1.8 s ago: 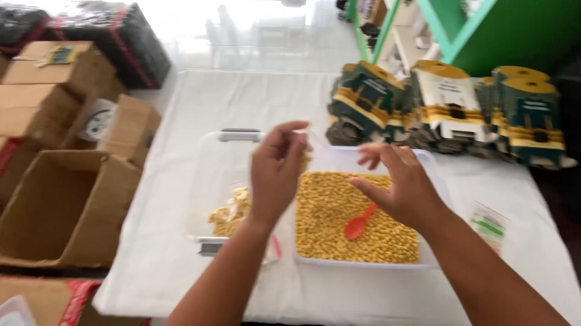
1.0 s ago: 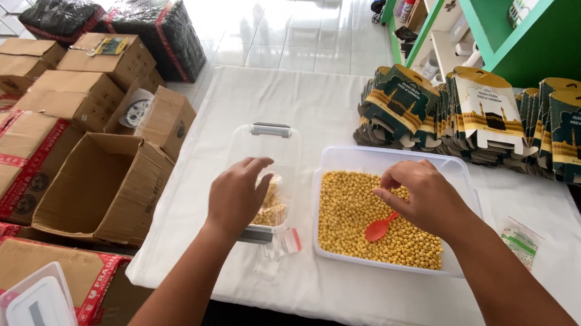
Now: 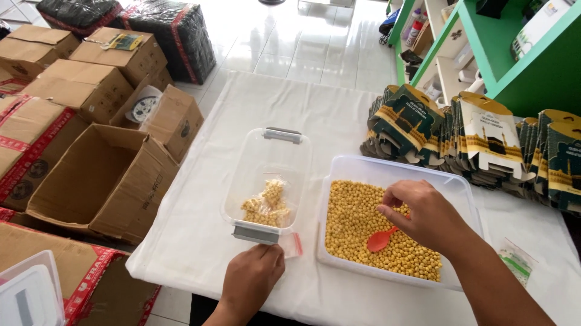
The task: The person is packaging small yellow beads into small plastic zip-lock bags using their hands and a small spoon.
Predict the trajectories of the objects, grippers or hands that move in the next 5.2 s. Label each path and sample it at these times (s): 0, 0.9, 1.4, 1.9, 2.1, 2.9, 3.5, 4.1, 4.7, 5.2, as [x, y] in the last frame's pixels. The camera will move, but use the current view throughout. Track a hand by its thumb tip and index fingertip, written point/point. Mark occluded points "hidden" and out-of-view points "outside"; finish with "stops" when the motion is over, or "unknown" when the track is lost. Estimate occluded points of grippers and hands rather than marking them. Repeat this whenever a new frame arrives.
small clear zip-lock bag: hidden [397, 183] [400, 180] [409, 177] [404, 179] [398, 190] [402, 184] [401, 187] [401, 188] [393, 189]
left hand: [276, 252]/[274, 260] [390, 177]/[393, 175] [403, 181]/[397, 180] [404, 185]/[402, 180] [395, 183]/[402, 176] [392, 192]/[395, 177] [398, 200]/[404, 173] [404, 198]/[406, 174] [402, 198]/[404, 175] [397, 195]/[403, 178]
right hand: [380, 210]/[386, 211] [392, 188]/[398, 191] [394, 184]/[399, 190] [390, 188]/[394, 194] [395, 184]/[396, 191] [399, 191]/[408, 201] [404, 188]/[408, 173] [401, 186]/[410, 169] [408, 189]/[413, 181] [391, 194]/[389, 187]

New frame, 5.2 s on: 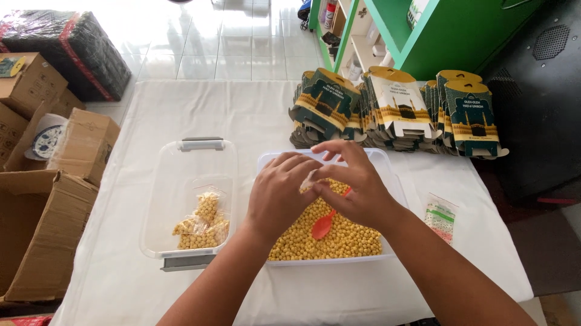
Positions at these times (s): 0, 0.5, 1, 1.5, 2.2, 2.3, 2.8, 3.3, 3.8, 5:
small orange plastic spoon: [326, 222] [326, 222] [326, 222] [326, 222] [326, 222] [326, 222] [318, 219] [319, 237] [345, 205] [327, 200]
small clear zip-lock bag: [311, 181] [317, 178] [317, 195] [314, 186] [309, 180] [308, 180] [300, 170] [299, 171] [309, 183] [310, 181]
left hand: [321, 184]/[322, 166] [328, 183]/[330, 171] [332, 195]/[326, 170] [332, 199]/[324, 172] [324, 187]/[319, 171] [325, 184]/[320, 171] [318, 170]/[310, 160] [319, 176]/[309, 161] [324, 188]/[313, 174] [327, 194]/[318, 175]
right hand: [311, 186]/[308, 180] [322, 179]/[317, 178] [320, 190]/[317, 185] [322, 189]/[316, 183] [340, 175]/[334, 161] [336, 176]/[330, 175] [339, 209]/[335, 212] [329, 226]/[324, 233] [355, 201]/[348, 201] [338, 194]/[336, 200]

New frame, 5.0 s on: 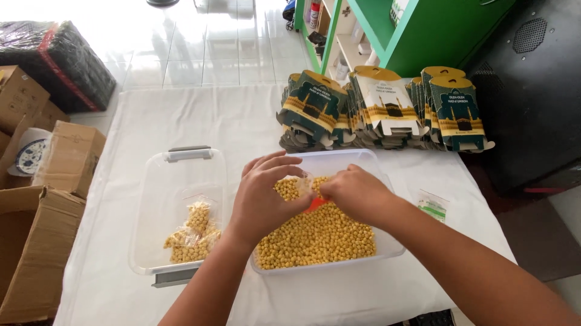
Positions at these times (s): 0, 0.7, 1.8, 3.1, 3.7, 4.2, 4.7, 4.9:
small orange plastic spoon: [317, 203] [322, 217] [319, 175] [342, 188] [323, 175] [345, 197] [352, 195] [352, 194]
small clear zip-lock bag: [298, 186] [298, 190] [299, 193] [300, 190] [299, 196] [322, 219] [332, 220] [335, 220]
left hand: [315, 198]/[305, 179] [312, 197]/[298, 182] [310, 200]/[297, 180] [313, 195]/[301, 182] [307, 195]/[301, 184] [311, 223]/[305, 210] [325, 228]/[325, 218] [325, 226]/[321, 216]
right hand: [328, 196]/[326, 202] [338, 209]/[333, 214] [339, 161]/[344, 166] [353, 181]/[351, 185] [338, 166]/[342, 169] [362, 188]/[363, 189] [367, 187]/[369, 190] [368, 185]/[369, 190]

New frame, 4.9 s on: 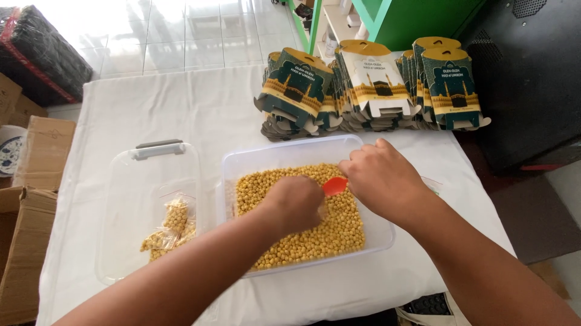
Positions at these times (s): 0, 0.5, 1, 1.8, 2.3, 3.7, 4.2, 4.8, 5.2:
small orange plastic spoon: [337, 186] [321, 223] [326, 183] [313, 161] [299, 223] stops
small clear zip-lock bag: [322, 211] [282, 180] [282, 188] [281, 187] [267, 182] [280, 181] [280, 183] [278, 183] [280, 177]
left hand: [311, 218]/[307, 207] [288, 189]/[286, 171] [291, 196]/[284, 181] [282, 180]/[283, 179] [255, 163]/[278, 158] [259, 166]/[263, 167] [266, 174]/[265, 177] [255, 166]/[260, 172] [277, 184]/[263, 161]
right hand: [355, 174]/[356, 179] [331, 212]/[330, 215] [338, 172]/[340, 179] [333, 155]/[338, 160] [304, 194]/[309, 195] [284, 165]/[286, 165] [279, 172]/[282, 173] [279, 164]/[283, 167] [284, 163]/[285, 166]

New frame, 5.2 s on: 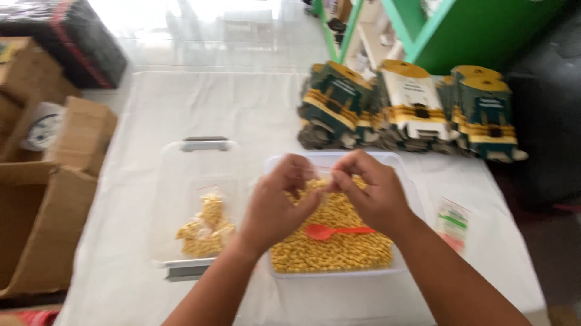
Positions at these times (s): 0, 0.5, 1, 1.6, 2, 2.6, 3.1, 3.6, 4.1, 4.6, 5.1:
small clear zip-lock bag: [320, 186] [223, 210] stops
small clear zip-lock bag: hidden hidden hidden [233, 283] [223, 287] [278, 245] [325, 169] [328, 182] [330, 173] [328, 165] [329, 183]
left hand: [322, 192]/[311, 169] [211, 194]/[205, 174] [226, 279]/[215, 296] [222, 285]/[222, 282] [227, 285]/[220, 292] [268, 246]/[266, 255] [328, 176]/[329, 163] [335, 185]/[328, 188] [333, 181]/[326, 179] [329, 182]/[327, 187] [329, 190]/[319, 196]
right hand: [333, 174]/[332, 176] [324, 183]/[330, 185] [332, 188]/[339, 192] [327, 193]/[334, 197] [325, 194]/[333, 198] [324, 208]/[320, 200] [331, 177]/[338, 178] [322, 184]/[330, 189] [330, 180]/[330, 189] [323, 187]/[331, 195] [329, 182]/[340, 197]

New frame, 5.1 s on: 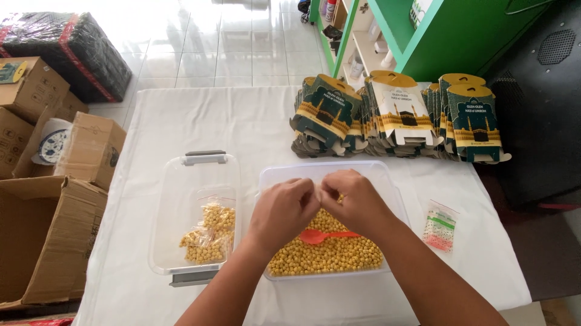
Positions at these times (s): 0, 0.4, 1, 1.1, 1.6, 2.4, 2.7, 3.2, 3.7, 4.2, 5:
small orange plastic spoon: [323, 235] [323, 235] [323, 235] [323, 235] [323, 235] [314, 220] [310, 219] [320, 232] [348, 185] [330, 184] [329, 246]
small clear zip-lock bag: [317, 190] [308, 194] [315, 193] [315, 194] [314, 201] [301, 183] [306, 186] [306, 192] [313, 197] [311, 199] [309, 188]
left hand: [317, 197]/[309, 203] [318, 202]/[316, 163] [322, 200]/[320, 179] [323, 201]/[319, 180] [323, 202]/[320, 188] [315, 188]/[308, 173] [315, 191]/[311, 173] [317, 196]/[310, 181] [320, 204]/[315, 188] [320, 203]/[313, 186] [320, 195]/[312, 176]
right hand: [318, 189]/[328, 203] [322, 193]/[324, 182] [319, 192]/[323, 189] [318, 193]/[323, 193] [319, 194]/[326, 192] [330, 226]/[327, 223] [317, 210]/[320, 212] [328, 226]/[327, 227] [357, 178]/[357, 180] [346, 179]/[347, 177] [340, 236]/[336, 244]

